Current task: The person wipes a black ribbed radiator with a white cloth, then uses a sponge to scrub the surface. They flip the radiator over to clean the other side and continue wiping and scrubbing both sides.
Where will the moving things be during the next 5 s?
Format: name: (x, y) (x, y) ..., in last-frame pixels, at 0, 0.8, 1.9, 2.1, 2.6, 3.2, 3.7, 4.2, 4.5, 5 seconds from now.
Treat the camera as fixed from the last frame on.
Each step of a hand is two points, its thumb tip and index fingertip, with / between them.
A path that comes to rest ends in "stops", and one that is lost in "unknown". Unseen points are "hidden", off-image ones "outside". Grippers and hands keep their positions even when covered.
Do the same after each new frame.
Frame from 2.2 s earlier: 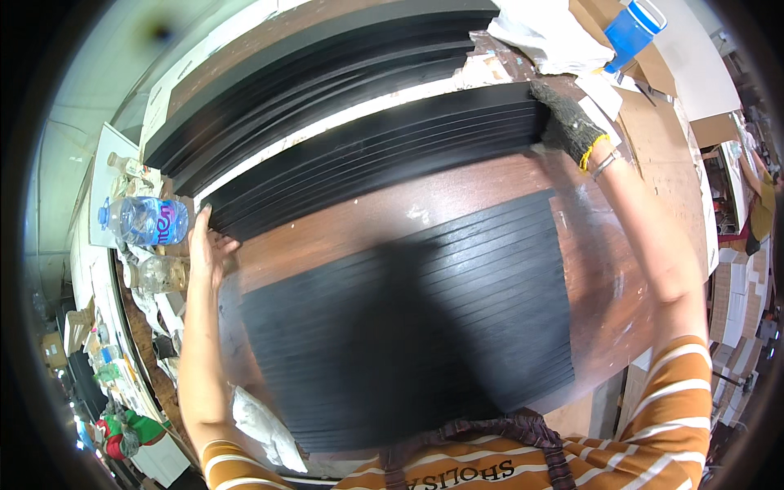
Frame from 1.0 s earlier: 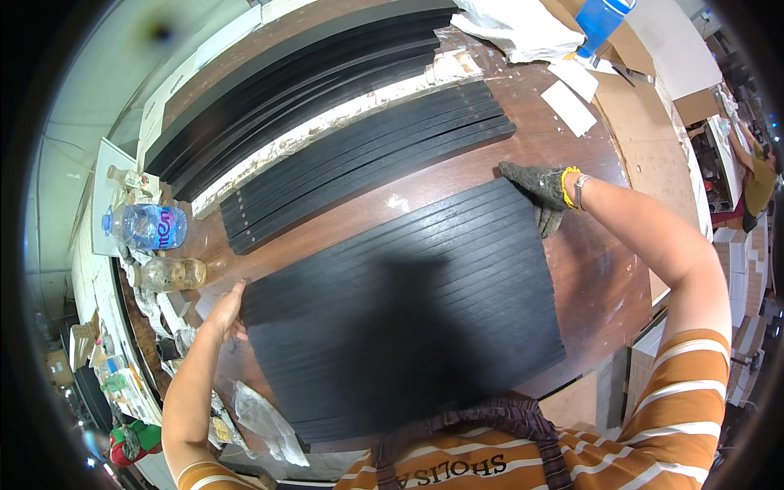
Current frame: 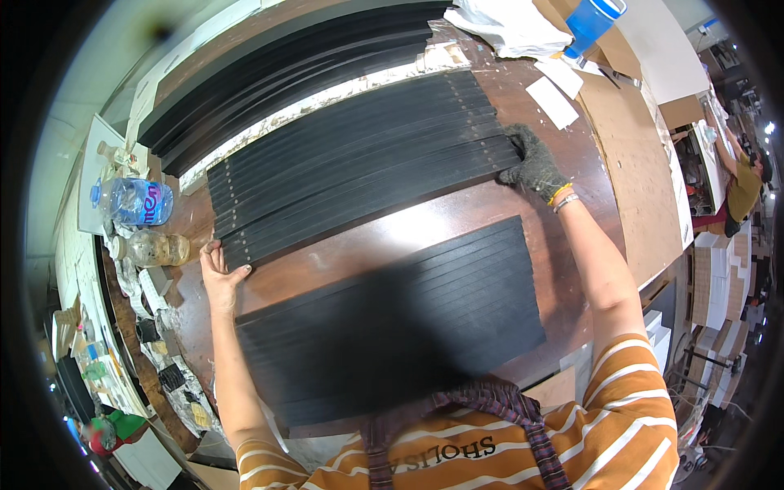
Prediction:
bundle of black slats: (365, 191) (354, 178) stops
bundle of black slats: (385, 289) (386, 292) (373, 227) stops
bundle of black slats: (399, 348) (399, 348) (399, 348) (399, 348) (394, 343) (391, 323) (388, 294) stops
thin bundle of black slats: (408, 386) (408, 386) (408, 386) (408, 386) (408, 386) (408, 386) (408, 386) (403, 382) (402, 354) (403, 322)
left hand: (245, 267)/(216, 239) (238, 302)/(239, 317) (266, 333)/(267, 338) (266, 337)/(266, 340) (253, 338)/(258, 361) (256, 345)/(256, 345) (277, 349)/(243, 327) (272, 384)/(281, 396) (282, 383)/(265, 362) (246, 374)/(234, 355)
right hand: (500, 179)/(502, 136) (497, 203)/(492, 226) (502, 237)/(517, 235) (510, 261)/(520, 251) (504, 258)/(522, 267) (545, 244)/(536, 241) (531, 255)/(537, 217) (527, 304)/(536, 319) (549, 294)/(551, 278) (547, 261)/(547, 241)

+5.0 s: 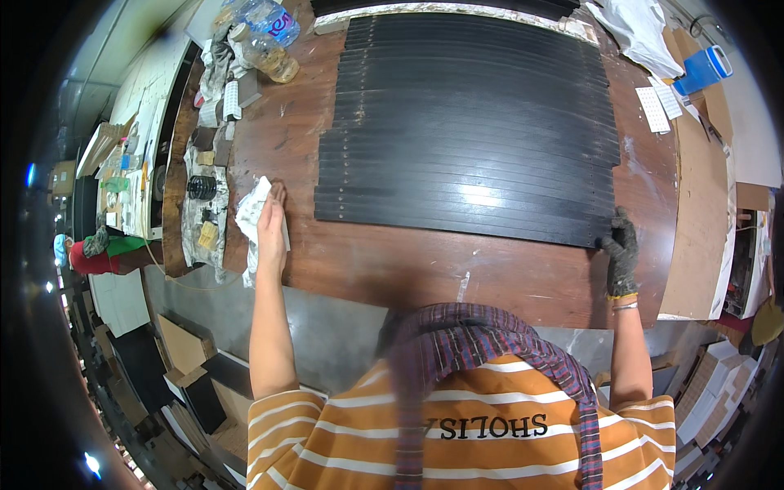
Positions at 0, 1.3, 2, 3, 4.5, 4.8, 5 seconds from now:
white cloth: (255, 218) (262, 212) (373, 67) (314, 31) (610, 296) (628, 196) (561, 296)
left hand: (285, 200)/(281, 185) (262, 206)/(256, 191) (371, 102)/(368, 87) (310, 41)/(304, 38) (580, 249)/(600, 260) (584, 220)/(590, 213) (503, 266)/(520, 271)
right hand: (605, 233)/(612, 216) (579, 226)/(601, 184) (611, 191)/(623, 168) (571, 66)/(586, 49) (683, 177)/(669, 161) (653, 139)/(638, 128) (612, 133)/(620, 114)

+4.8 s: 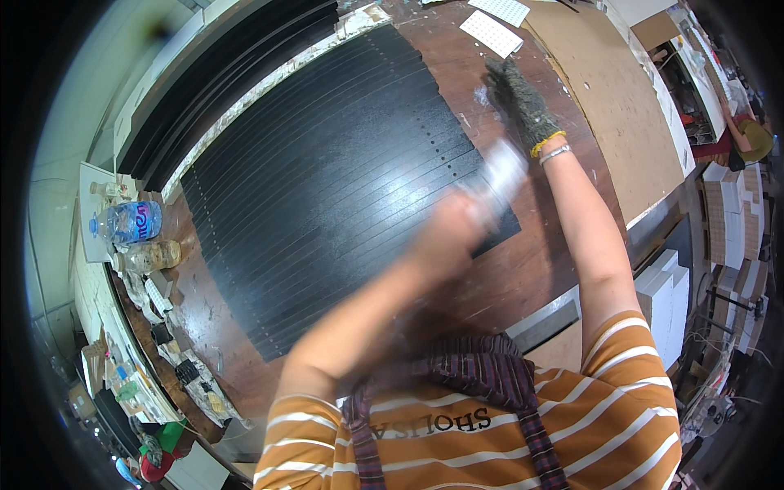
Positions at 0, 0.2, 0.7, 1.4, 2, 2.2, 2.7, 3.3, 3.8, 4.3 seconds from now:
white cloth: (497, 178) (490, 314) (210, 224) (181, 241) (188, 320) (313, 229) (293, 284) (456, 277) (572, 319) (271, 367)
left hand: (475, 220)/(477, 209) (427, 309)/(443, 305) (194, 221)/(193, 211) (194, 250)/(193, 238) (210, 317)/(201, 306) (260, 267)/(252, 251) (315, 317)/(304, 300) (417, 299)/(428, 279) (535, 308)/(566, 303) (295, 381)/(283, 371)
right hand: (507, 66)/(489, 64) (466, 89)/(463, 64) (429, 33)/(420, 26) (461, 123)/(460, 77) (476, 205)/(478, 161) (473, 202)/(477, 159) (475, 195)/(477, 155) (491, 183)/(495, 146) (589, 198)/(594, 177) (569, 199)/(577, 180)

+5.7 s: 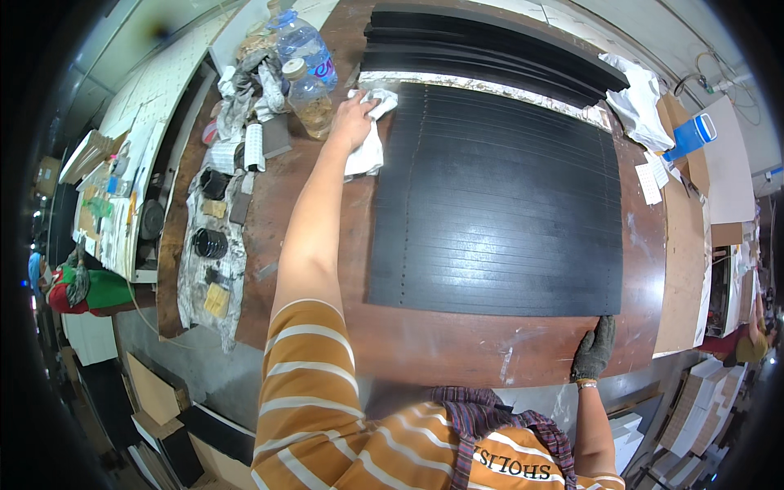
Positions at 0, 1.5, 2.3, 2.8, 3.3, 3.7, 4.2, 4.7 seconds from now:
bundle of black slats: (510, 115) (510, 115) (510, 115) (510, 115) (510, 115) (510, 115) (511, 121) (505, 138)
bundle of black slats: (508, 153) (508, 153) (508, 153) (508, 153) (508, 153) (508, 153) (508, 153) (499, 183)
bundle of black slats: (506, 203) (506, 203) (506, 203) (506, 203) (506, 203) (506, 203) (506, 203) (495, 233)
bundle of black slats: (501, 260) (501, 260) (501, 260) (501, 260) (501, 260) (501, 260) (501, 260) (487, 290)
thin bundle of black slats: (496, 300) (496, 300) (496, 300) (496, 300) (496, 300) (496, 300) (496, 300) (490, 327)
white cloth: (369, 137) (382, 371) (445, 312) (561, 400) (315, 282) (293, 210) stops
left hand: (368, 119)/(376, 103) (389, 370)/(396, 360) (444, 338)/(450, 312) (577, 398)/(584, 393) (305, 263)/(302, 249) (367, 157)/(365, 140) (444, 105)/(437, 91) (440, 121)/(436, 104)
right hand: (592, 332)/(605, 316) (588, 320)/(602, 305) (588, 331)/(601, 318) (604, 400)/(619, 395) (563, 332)/(591, 308) (576, 267)/(597, 241) (588, 140)/(596, 132) (586, 150)/(594, 144)

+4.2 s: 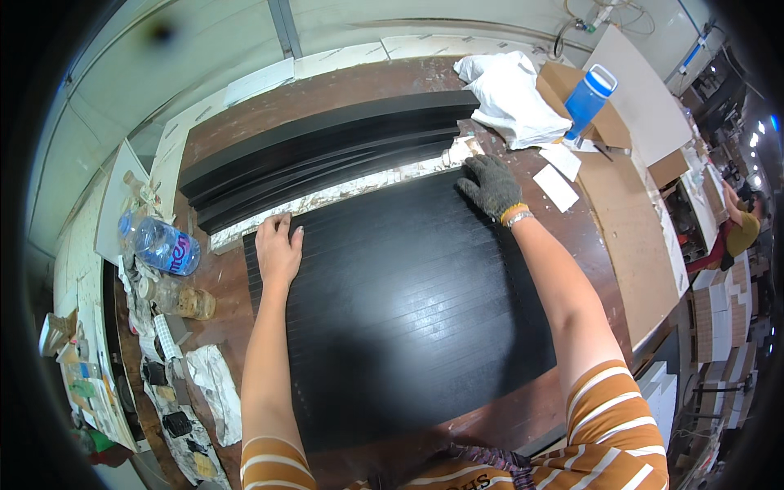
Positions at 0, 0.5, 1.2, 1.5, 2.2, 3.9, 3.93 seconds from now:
bundle of black slats: (370, 211) (370, 235) (368, 214) stops
bundle of black slats: (387, 260) (383, 285) (384, 260) (384, 260) (385, 264) (391, 260) (391, 260)
bundle of black slats: (404, 314) (398, 338) (401, 314) (401, 314) (401, 315) (411, 319) (411, 319)
bundle of black slats: (420, 370) (413, 393) (419, 380) (419, 380) (419, 380) (434, 390) (436, 389)
thin bundle of black slats: (430, 408) (425, 429) (433, 427) (433, 427) (433, 427) (451, 436) (453, 435)
left hand: (299, 229)/(288, 215) (298, 251)/(288, 234) (293, 233)/(278, 213) (275, 275)/(255, 249) (302, 331)/(273, 295) (374, 442)/(348, 409) (372, 440)/(347, 408)
right hand: (463, 185)/(471, 168) (465, 197)/(475, 181) (452, 182)/(457, 156) (476, 200)/(485, 164) (481, 243)/(492, 203) (489, 400)/(504, 356) (488, 397)/(503, 354)

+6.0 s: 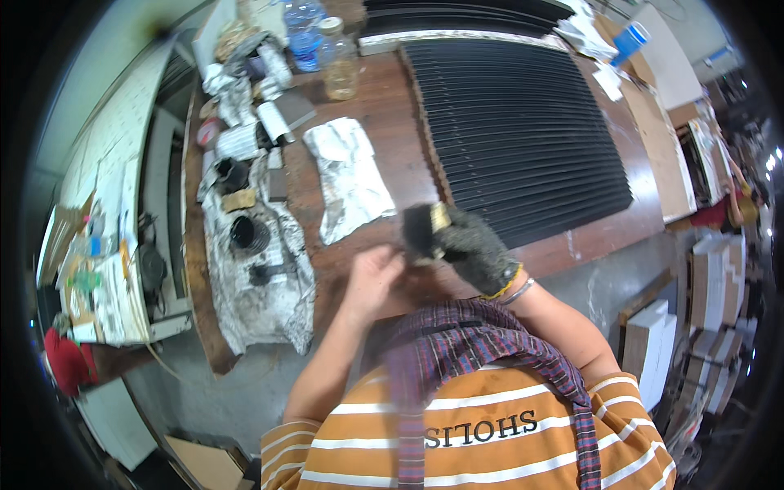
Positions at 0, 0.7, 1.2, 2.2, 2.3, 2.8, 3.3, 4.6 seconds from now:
white cloth: (348, 175) (348, 175) (348, 175) (383, 266) (382, 265) (373, 269) stops
yellow sponge: (429, 228) (537, 214) (506, 202) (477, 190) (529, 186) (586, 175) (532, 189) (564, 184)
left hand: (404, 254)/(412, 251) (444, 274)/(437, 229) (400, 218)/(394, 192) (453, 266)/(438, 248) (454, 265)/(439, 249) (443, 266)/(430, 253) (431, 266)/(420, 256) (438, 264)/(424, 254)
right hand: (441, 239)/(424, 212) (528, 223)/(540, 199) (512, 214)/(510, 192) (482, 203)/(477, 180) (530, 194)/(527, 180) (585, 178)/(583, 167) (551, 198)/(553, 183) (569, 202)/(573, 183)

